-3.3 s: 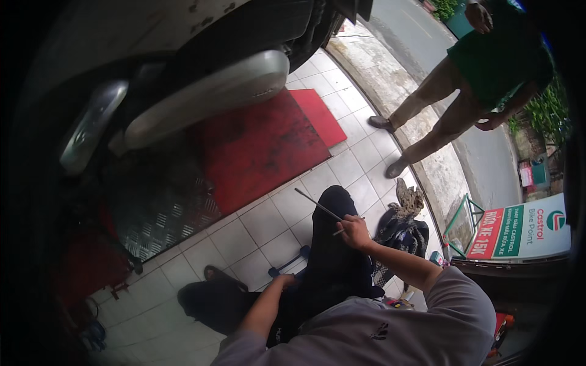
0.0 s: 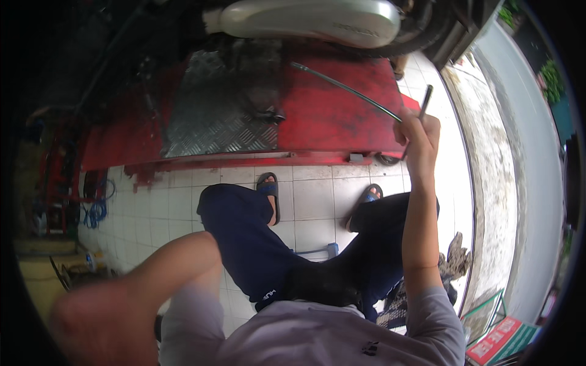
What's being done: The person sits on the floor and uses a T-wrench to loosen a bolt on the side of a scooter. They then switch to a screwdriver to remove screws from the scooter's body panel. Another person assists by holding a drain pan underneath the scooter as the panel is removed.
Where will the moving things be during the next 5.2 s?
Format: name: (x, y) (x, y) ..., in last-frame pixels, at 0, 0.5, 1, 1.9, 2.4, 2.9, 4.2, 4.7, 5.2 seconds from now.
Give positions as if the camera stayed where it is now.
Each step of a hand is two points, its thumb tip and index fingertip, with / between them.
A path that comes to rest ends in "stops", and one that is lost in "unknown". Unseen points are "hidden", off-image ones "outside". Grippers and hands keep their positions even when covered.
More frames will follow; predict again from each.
metal T-handle socket wrench: (363, 97) (312, 98) (296, 110) (269, 97) (248, 102) (245, 100) (190, 82) (186, 74) (201, 80)
left hand: (100, 360)/(74, 337) (276, 84)/(287, 88) (280, 82)/(290, 84) (252, 68)/(258, 70) (240, 81)/(248, 69) (248, 101)/(231, 102) (197, 139)/(193, 126) (191, 134)/(186, 123) (207, 122)/(202, 124)
right hand: (404, 110)/(406, 138) (364, 124)/(371, 147) (315, 176)/(316, 172) (305, 150)/(276, 122) (277, 164)/(250, 136) (260, 156)/(250, 164) (194, 79)/(190, 102) (189, 70)/(181, 94) (204, 36)/(202, 65)

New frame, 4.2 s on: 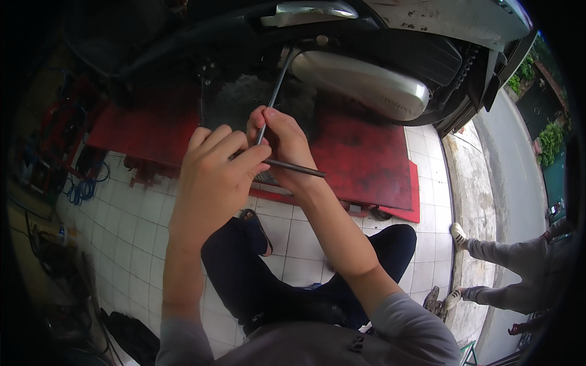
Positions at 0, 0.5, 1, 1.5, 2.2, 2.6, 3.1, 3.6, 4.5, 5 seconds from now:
metal T-handle socket wrench: (269, 110) (267, 101) (275, 112) (281, 110) (274, 98) (268, 93) (275, 101) (275, 98) (276, 104) (275, 104)
left hand: (263, 164)/(265, 152) (259, 157)/(258, 145) (275, 151)/(269, 151) (282, 144)/(277, 149) (287, 135)/(258, 120) (266, 120)/(227, 121) (281, 133)/(233, 137) (271, 135)/(234, 141) (280, 163)/(257, 146) (275, 163)/(256, 147)
right hand: (268, 107)/(260, 127) (266, 98)/(253, 117) (282, 70)/(277, 97) (286, 71)/(285, 98) (346, 179)/(332, 148) (346, 122)/(314, 163) (357, 121)/(326, 163) (356, 125)/(328, 169) (339, 142)/(322, 180) (332, 142)/(321, 180)

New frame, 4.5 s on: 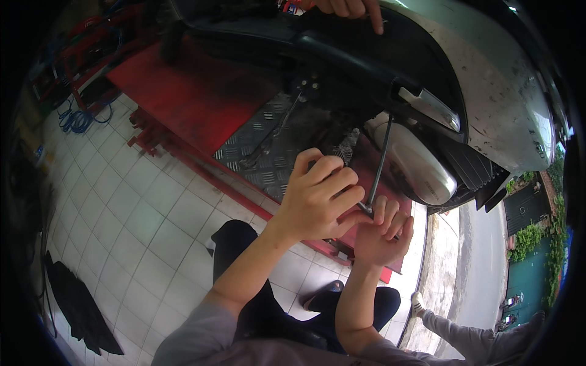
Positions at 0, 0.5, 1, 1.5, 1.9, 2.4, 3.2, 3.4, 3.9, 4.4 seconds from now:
metal T-handle socket wrench: (380, 167) (380, 166) (384, 170) (380, 168) (381, 169) (384, 169) (389, 170) (388, 170) (392, 172) (391, 175)
left hand: (361, 216)/(356, 196) (358, 214)/(356, 198) (369, 216)/(359, 201) (366, 211)/(353, 192) (364, 211)/(357, 197) (370, 213)/(360, 200) (365, 203)/(360, 206) (364, 203)/(362, 208) (369, 208)/(369, 212) (361, 215)/(358, 217)
right hand: (412, 216)/(389, 240) (410, 216)/(387, 240) (416, 219)/(391, 241) (411, 213)/(385, 239) (409, 213)/(385, 237) (416, 215)/(393, 238) (426, 221)/(402, 241) (428, 219)/(406, 241) (433, 220)/(412, 242) (434, 214)/(414, 239)

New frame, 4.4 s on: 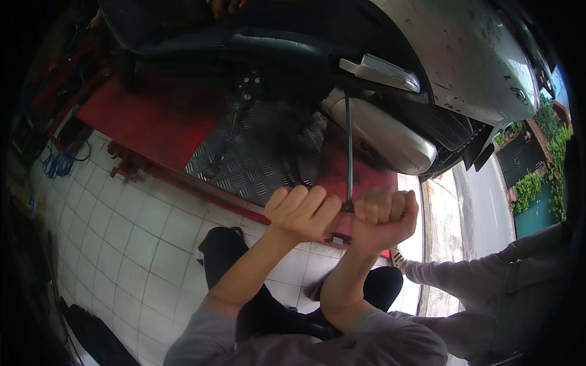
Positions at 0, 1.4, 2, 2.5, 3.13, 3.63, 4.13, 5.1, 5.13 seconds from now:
metal T-handle socket wrench: (351, 156) (347, 157) (334, 142) (341, 142) (352, 208) (358, 205) (378, 214) (341, 197) (336, 193)
left hand: (327, 203)/(324, 206) (307, 247)/(309, 241) (336, 205)/(347, 181) (325, 191)/(351, 187) (335, 270)/(332, 264) (299, 205)/(304, 196) (315, 233)/(330, 239) (285, 317)/(281, 317) (287, 316)/(283, 316)
right hand: (407, 189)/(391, 219) (357, 155)/(344, 164) (345, 149)/(336, 154) (346, 133)/(337, 137) (351, 200)/(338, 203) (352, 205)/(345, 202) (377, 219)/(372, 216) (340, 230)/(341, 230) (337, 228)/(339, 229)

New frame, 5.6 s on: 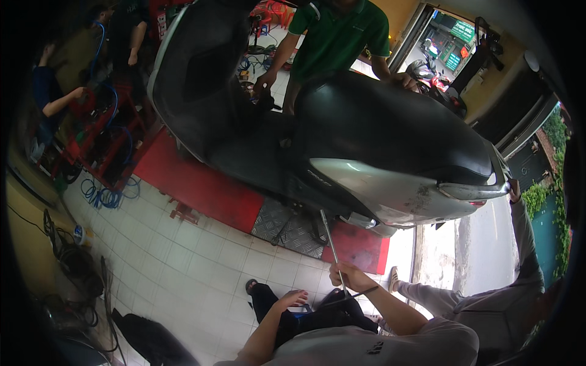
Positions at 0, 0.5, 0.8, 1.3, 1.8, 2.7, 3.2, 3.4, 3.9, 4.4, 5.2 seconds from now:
metal T-handle socket wrench: (335, 258) (322, 238) (305, 247) (330, 234) (323, 228) (292, 302) (317, 323) (322, 323) (339, 322) (319, 365) (305, 339)
left hand: (303, 289)/(307, 294) (267, 317)/(266, 324) (255, 333)/(255, 337) (250, 333)/(240, 338) (218, 320)/(222, 327) (180, 259)/(181, 265) (182, 288)/(183, 291) (193, 279)/(196, 282) (274, 221)/(276, 228) (196, 280)/(198, 283) (177, 283)/(180, 286)
right hand: (339, 262)/(337, 273) (332, 253)/(329, 263) (317, 260)/(313, 269) (337, 246)/(333, 258) (323, 240)/(326, 251) (296, 305)/(285, 321) (309, 323)/(306, 326) (314, 321)/(314, 326) (332, 319)/(330, 321) (316, 356)/(313, 357) (298, 345)/(295, 346)

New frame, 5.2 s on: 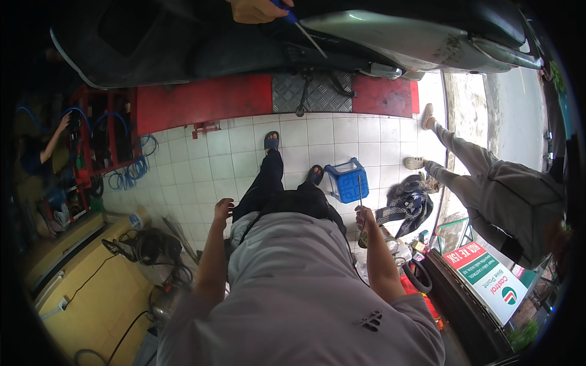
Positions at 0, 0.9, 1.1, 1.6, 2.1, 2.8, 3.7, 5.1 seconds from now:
metal T-handle socket wrench: (361, 201) (359, 214) (358, 203) (332, 147) (361, 100) (355, 107) hidden hidden
blue-handled screwdriver: (298, 25) (298, 25) (298, 25) (298, 25) (263, 40) (301, 82) (349, 53) (293, 25)
left hand: (230, 200)/(233, 200) (235, 201)/(239, 200) (241, 178)/(245, 180) (310, 56)/(299, 46) (279, 35)/(281, 43) (304, 78)/(307, 70) (313, 60)/(307, 56) (306, 66)/(300, 72)
right hand: (356, 208)/(354, 209) (354, 217)/(351, 219) (353, 206)/(349, 209) (343, 157)/(338, 150) (358, 104)/(360, 103) (345, 129)/(349, 131) (358, 58)/(357, 51) (281, 13)/(289, 17)

